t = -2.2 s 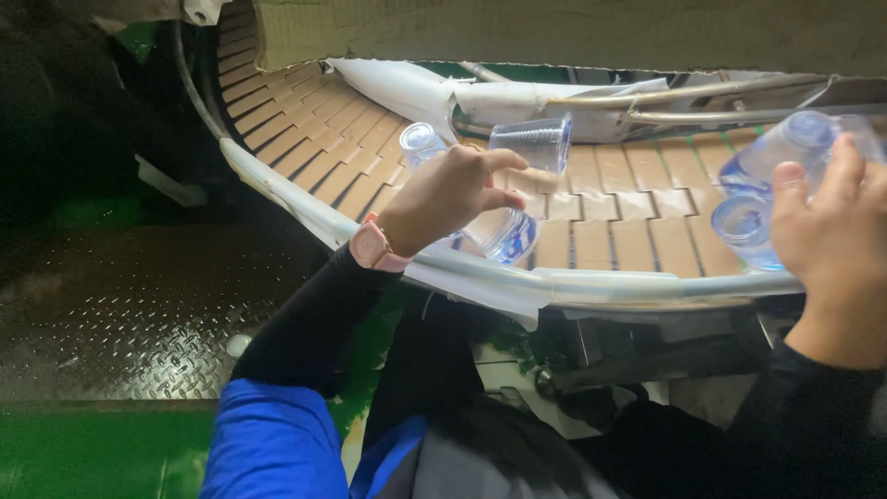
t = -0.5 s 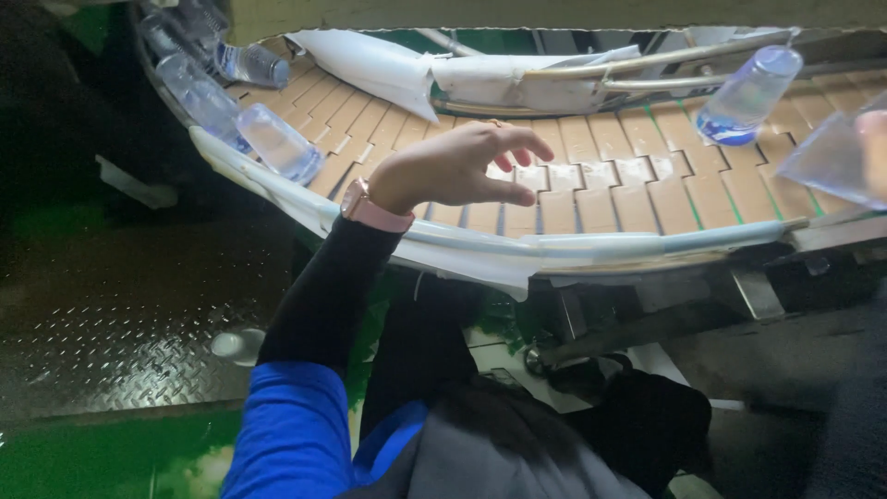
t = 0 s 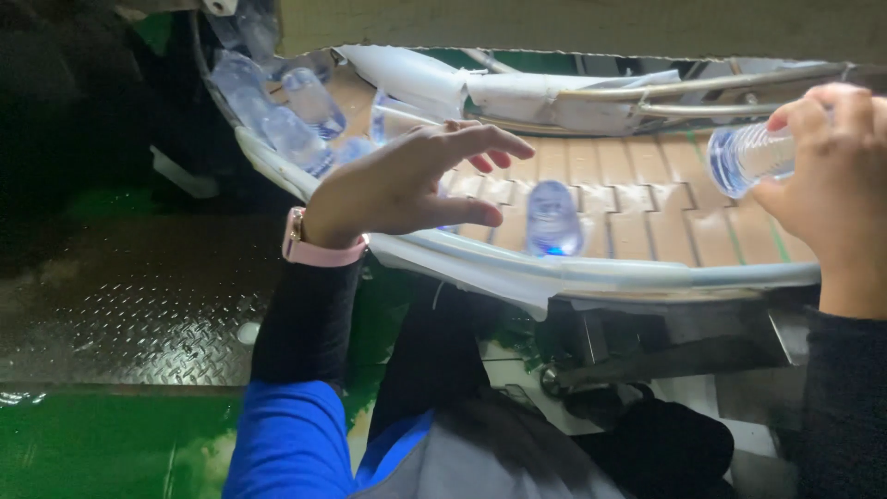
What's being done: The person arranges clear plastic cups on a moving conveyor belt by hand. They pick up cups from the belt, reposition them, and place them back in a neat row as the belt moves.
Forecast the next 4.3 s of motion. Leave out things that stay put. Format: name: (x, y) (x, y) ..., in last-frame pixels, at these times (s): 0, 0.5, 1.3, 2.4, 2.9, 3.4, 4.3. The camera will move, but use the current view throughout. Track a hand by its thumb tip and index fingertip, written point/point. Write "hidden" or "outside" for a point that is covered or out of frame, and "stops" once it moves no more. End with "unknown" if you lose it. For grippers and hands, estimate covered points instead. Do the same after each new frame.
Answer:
clear plastic water cup: (755, 155) outside hidden hidden hidden hidden hidden
clear plastic water cup: hidden hidden hidden (727, 206) (619, 152) (641, 137) hidden
left hand: (496, 225)/(522, 156) (495, 206)/(512, 148) (523, 218)/(538, 208) (517, 217)/(515, 183) (499, 209)/(501, 174) (436, 204)/(434, 171) (533, 208)/(545, 118)

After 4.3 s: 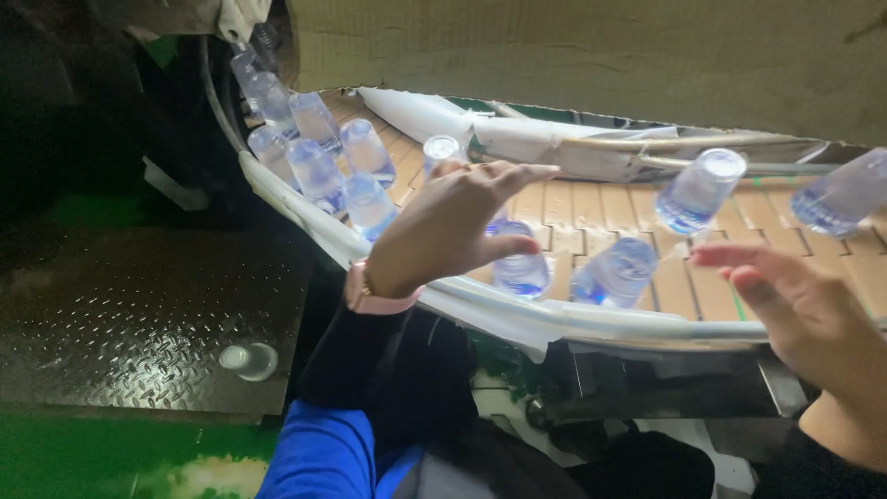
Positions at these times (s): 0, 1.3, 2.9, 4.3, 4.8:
left hand: (538, 255)/(553, 168) (450, 212)/(448, 186) (457, 220)/(446, 197) (406, 186)/(386, 168) (414, 186)/(399, 177)
right hand: (731, 266)/(696, 254) (713, 216)/(743, 193) outside (702, 290)/(671, 295) (878, 259)/(862, 254)

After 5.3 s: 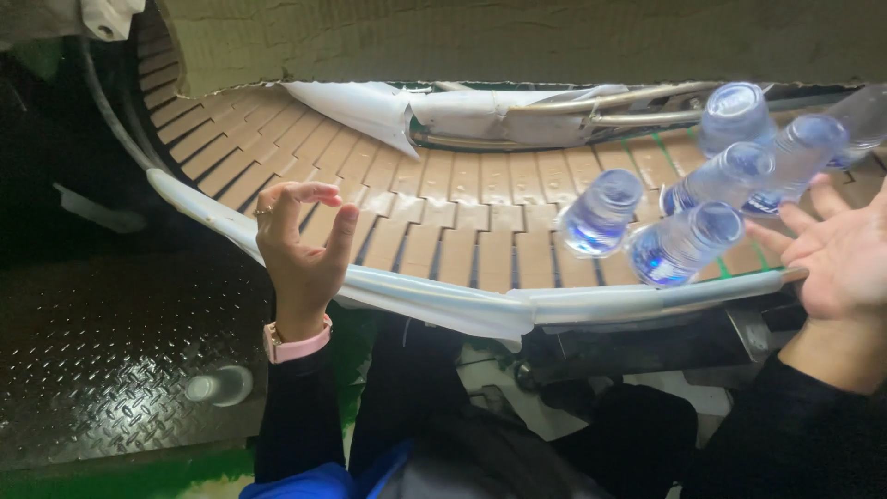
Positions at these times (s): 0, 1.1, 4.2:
left hand: (350, 203)/(335, 195) (364, 225)/(350, 192) (552, 290)/(558, 153)
right hand: outside/(849, 180) (679, 220)/(641, 195) unknown

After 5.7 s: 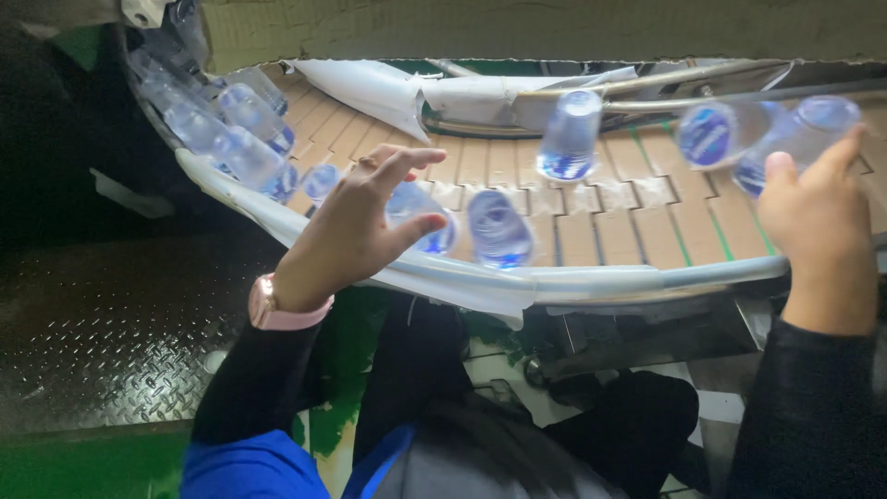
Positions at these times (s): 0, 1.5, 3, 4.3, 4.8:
left hand: (442, 227)/(438, 158) (496, 248)/(510, 222) (406, 218)/(421, 159) (424, 233)/(415, 159) (457, 243)/(453, 219)
right hand: (779, 156)/(856, 132) outside (780, 132)/(769, 152) unknown

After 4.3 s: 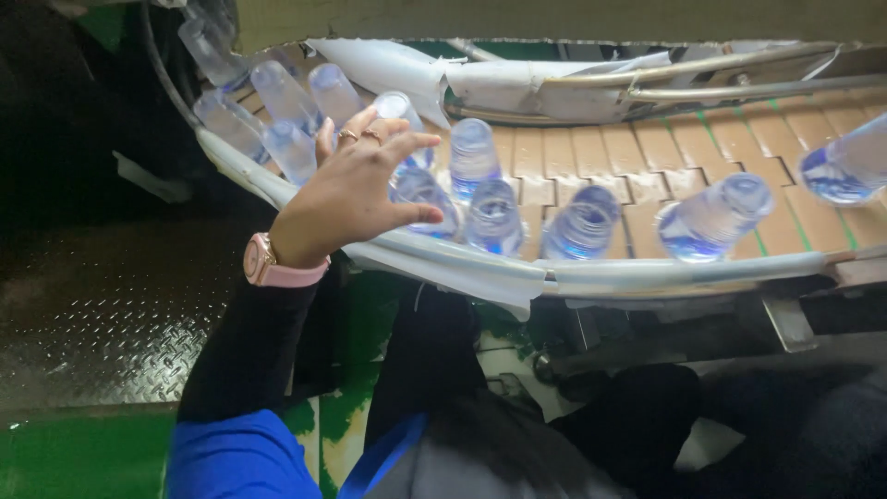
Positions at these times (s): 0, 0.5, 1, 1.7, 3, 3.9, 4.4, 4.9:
left hand: (447, 215)/(438, 139) (479, 226)/(474, 202) (532, 244)/(553, 194) (412, 155)/(420, 113) (662, 212)/(633, 177) (435, 222)/(422, 127) (480, 227)/(476, 161) (511, 251)/(517, 198)

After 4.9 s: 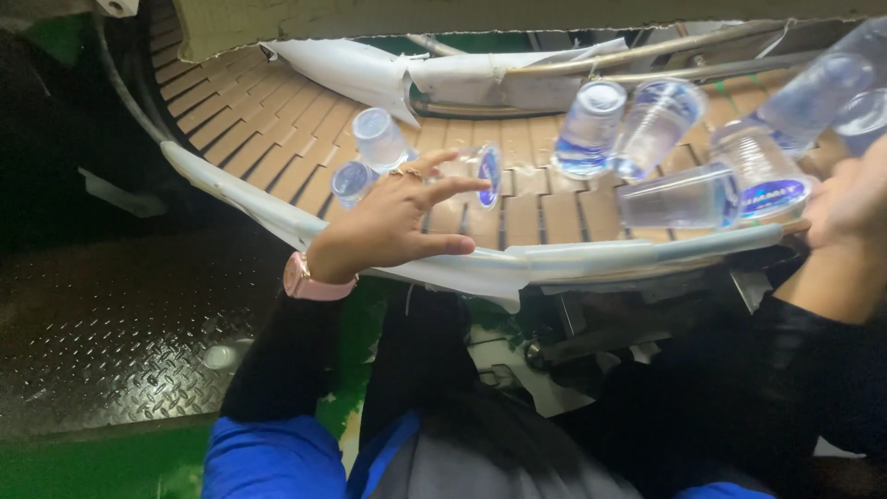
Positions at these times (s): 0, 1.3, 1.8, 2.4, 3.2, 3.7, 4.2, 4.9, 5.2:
clear plastic water cup: hidden (473, 172) (648, 121) hidden hidden hidden hidden hidden hidden
clear plastic water cup: hidden (684, 180) (747, 116) hidden hidden hidden hidden hidden hidden
clear plastic water cup: hidden hidden hidden hidden hidden hidden (535, 216) (766, 106) hidden
left hand: (475, 253)/(481, 200) (462, 163)/(480, 159) (435, 193)/(427, 128) (480, 191)/(487, 183) (508, 196)/(508, 120) (450, 235)/(423, 202) (564, 212)/(573, 149) (451, 146)/(433, 93) (497, 221)/(482, 218)

